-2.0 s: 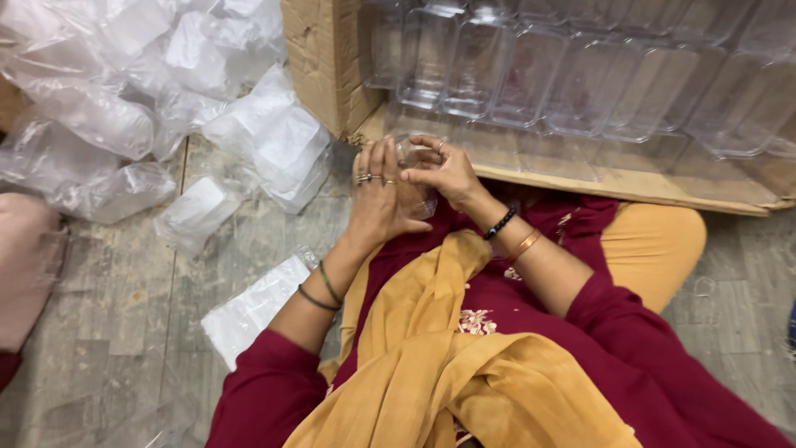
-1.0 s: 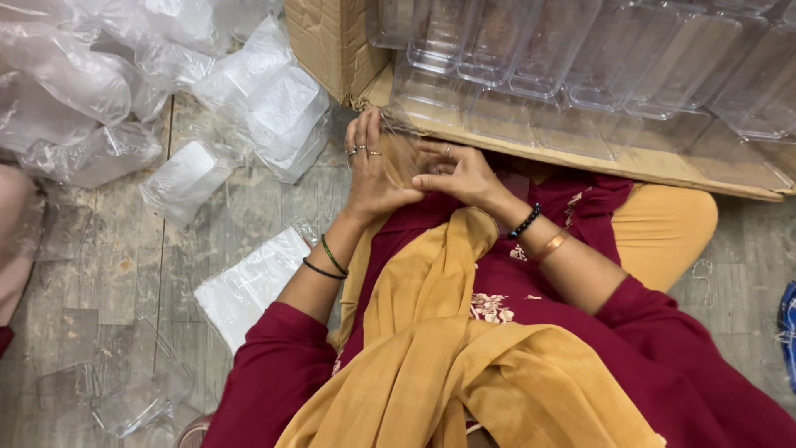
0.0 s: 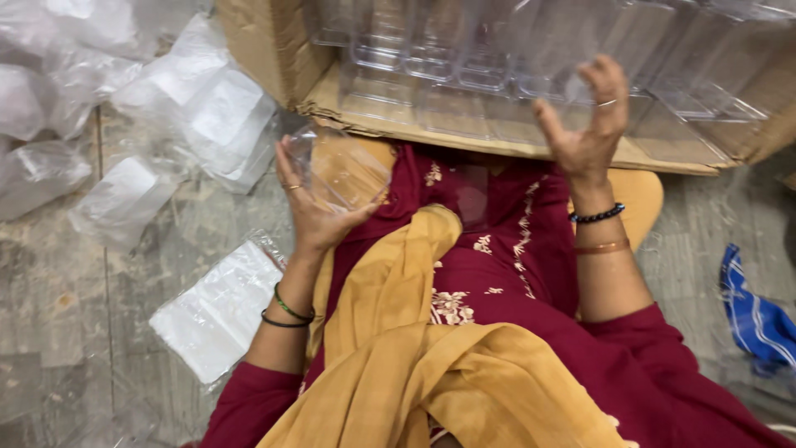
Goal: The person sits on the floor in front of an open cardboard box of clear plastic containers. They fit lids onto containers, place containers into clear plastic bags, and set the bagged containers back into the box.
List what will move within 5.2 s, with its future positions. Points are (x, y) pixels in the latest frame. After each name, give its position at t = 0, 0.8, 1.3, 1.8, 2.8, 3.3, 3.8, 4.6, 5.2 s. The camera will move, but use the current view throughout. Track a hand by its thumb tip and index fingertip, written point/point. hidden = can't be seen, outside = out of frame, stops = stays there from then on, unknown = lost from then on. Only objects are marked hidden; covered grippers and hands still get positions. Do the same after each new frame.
clear plastic container: (341, 171) (352, 164) (362, 176) (358, 172) (355, 171) (366, 162) (315, 155) (367, 167) (363, 166)
clear plastic lid: (566, 87) (530, 122) (456, 144) (469, 70) hidden hidden hidden hidden hidden
clear plastic lid: (470, 195) (470, 195) (470, 195) (470, 195) (462, 190) (385, 156) (384, 159) (383, 161) (374, 155)
left hand: (375, 204)/(275, 144) (388, 196)/(294, 131) (394, 207)/(316, 136) (387, 204)/(306, 138) (387, 199)/(299, 135) (401, 198)/(330, 125) (374, 180)/(270, 105) (400, 201)/(334, 128) (398, 194)/(328, 126)
right hand: (541, 103)/(583, 69) (511, 129)/(548, 103) (451, 172)/(466, 129) (455, 114)/(462, 71) (437, 199)/(468, 163) (377, 156)/(380, 117) (660, 46)/outside (369, 167)/(375, 136) (369, 162)/(371, 141)

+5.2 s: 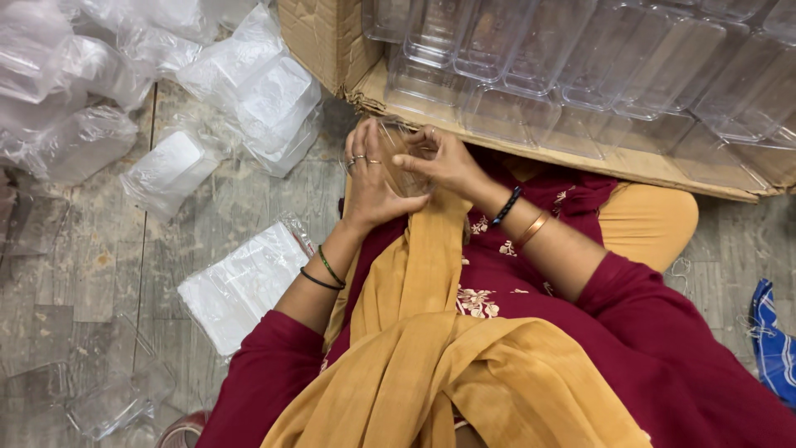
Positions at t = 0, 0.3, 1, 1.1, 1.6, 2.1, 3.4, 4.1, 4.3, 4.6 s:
clear plastic container: (398, 159) (421, 134) (709, 85) (643, 65) stops
clear plastic lid: (408, 152) (427, 138) (674, 84) (671, 77) hidden hidden hidden hidden hidden hidden
clear plastic container: hidden hidden outside outside outside outside (411, 109) (420, 134) (416, 137) (396, 112)
clear plastic lid: hidden hidden hidden hidden (484, 119) (487, 117) (452, 133) (443, 142) (436, 144) (412, 108)
left hand: (426, 193)/(368, 118) (434, 192)/(364, 92) (479, 137)/(452, 97) (450, 136)/(424, 102) (380, 97)/(349, 75) (372, 73)/(352, 58) (366, 92)/(379, 40) (384, 101)/(394, 63) (391, 104)/(387, 68) (361, 85)/(363, 58)
right hand: (402, 158)/(406, 139) (447, 143)/(438, 113) (672, 109)/(707, 102) (673, 105)/(705, 96) (574, 122)/(597, 114) (495, 139)/(499, 108) (448, 157)/(467, 93) (443, 167)/(457, 99) (428, 154)/(450, 98) (441, 128)/(441, 80)

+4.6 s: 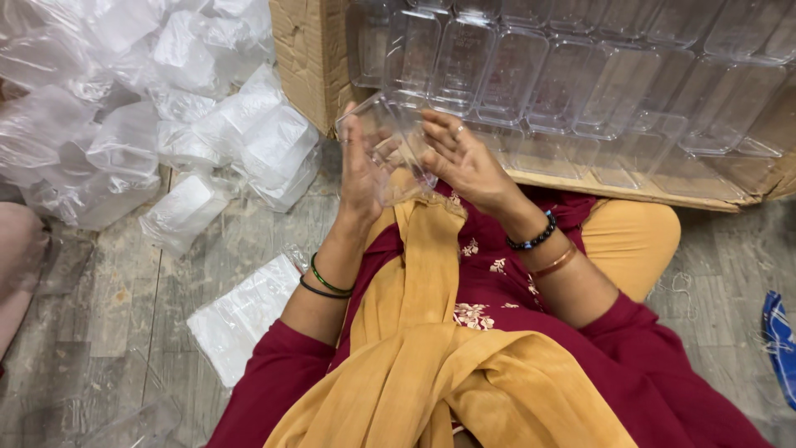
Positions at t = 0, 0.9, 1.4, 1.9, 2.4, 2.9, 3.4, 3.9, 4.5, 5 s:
clear plastic container: (383, 147) (564, 18) (552, 12) hidden hidden hidden hidden hidden hidden hidden
clear plastic lid: (400, 143) (567, 16) (554, 10) hidden hidden hidden hidden hidden hidden hidden
packet of white plastic bags: (246, 317) (246, 317) (246, 317) (246, 317) (258, 321) (270, 285) (361, 240) (382, 229) (381, 219) (366, 219)
left hand: (351, 125)/(355, 103) (397, 83)/(354, 62) (386, 214)/(382, 190) (462, 254)/(470, 215) (302, 268)/(290, 258) (254, 269)/(238, 281) (340, 206)/(342, 201) (396, 216)/(375, 206) (320, 199)/(318, 201) (333, 194)/(358, 190)
right hand: (425, 158)/(424, 117) (544, 42)/outside (547, 79)/(575, 49) (566, 210)/(558, 199) (576, 200)/(576, 179) (429, 248)/(420, 227) (417, 213)/(408, 197) (422, 220)/(417, 212) (402, 203)/(391, 184) (382, 217)/(382, 195)

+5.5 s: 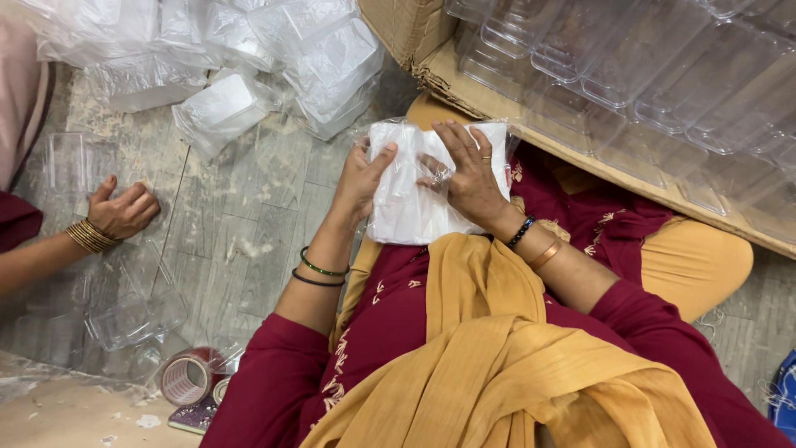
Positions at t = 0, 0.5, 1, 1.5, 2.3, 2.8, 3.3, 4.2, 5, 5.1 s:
packet of white plastic bags: (434, 180) (443, 185) (444, 190) (443, 188) (448, 189) (424, 169) (440, 178) (406, 168) (363, 225) (363, 225)
bunch of thin white plastic bags: hidden hidden hidden hidden hidden hidden hidden (576, 262) (506, 159) (529, 147)
left hand: (392, 147)/(389, 136) (375, 142)/(412, 138) (382, 157)/(393, 151) (399, 161)/(400, 169) (415, 176)/(422, 173) (381, 161)/(377, 177) (389, 156)/(385, 181) (378, 166)/(375, 174) (518, 150)/(541, 100) (546, 164)/(565, 145)
right hand: (418, 186)/(415, 152) (417, 191)/(406, 169) (434, 175)/(434, 171) (444, 190)/(445, 182) (441, 198)/(437, 177) (485, 186)/(481, 192) (421, 180)/(429, 171) (675, 199)/(627, 234) (618, 31)/(608, 83) (623, 10)/(605, 64)

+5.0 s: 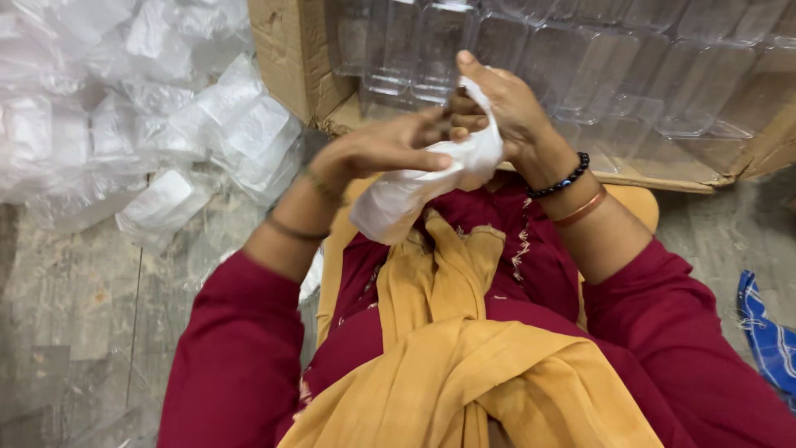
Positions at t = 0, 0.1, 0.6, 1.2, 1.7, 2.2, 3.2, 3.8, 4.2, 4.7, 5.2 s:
bunch of thin white plastic bags: (429, 177) (444, 161) (471, 112) (471, 131) (428, 135) (409, 157) (439, 159) (394, 127) (416, 198) (441, 110) (465, 116)
left hand: (433, 166)/(443, 120) (461, 171)/(475, 151) (457, 139)/(462, 126) (445, 91)/(465, 90) (427, 98)/(444, 90) (396, 101)/(405, 103) (381, 39)/(408, 30) (390, 88)/(416, 92) (173, 29)/(207, 19) (434, 95)/(449, 89) (401, 113)/(413, 103)
right hand: (477, 52)/(487, 93) (475, 36)/(478, 79) (494, 158)/(483, 124) (505, 153)/(489, 145) (450, 190)/(454, 175) (437, 193)/(448, 166) (458, 193)/(447, 215) (417, 168)/(405, 165) (466, 216)/(451, 207) (453, 158)/(453, 157) (478, 172)/(483, 168)

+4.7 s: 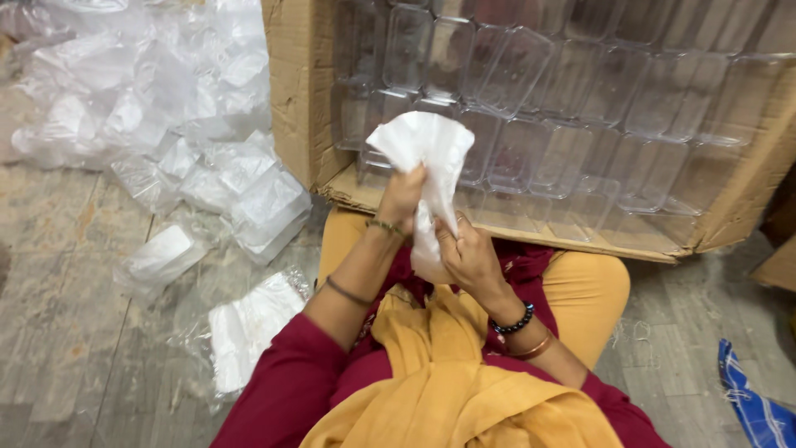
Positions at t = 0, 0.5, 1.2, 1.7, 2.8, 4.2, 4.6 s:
bunch of thin white plastic bags: (429, 180) (451, 187) (422, 222) outside (693, 195) (426, 188) (422, 208)
left hand: (424, 168)/(437, 163) (394, 182)/(405, 173) (350, 131)/(363, 141) (342, 174)/(347, 190) (430, 231)/(441, 231) (416, 167)/(412, 161) (412, 178)/(407, 164)
right hand: (439, 224)/(440, 223) (463, 237)/(468, 234) (438, 276)/(437, 279) outside (644, 262)/(617, 261) (448, 171)/(440, 163) (447, 168)/(445, 162)

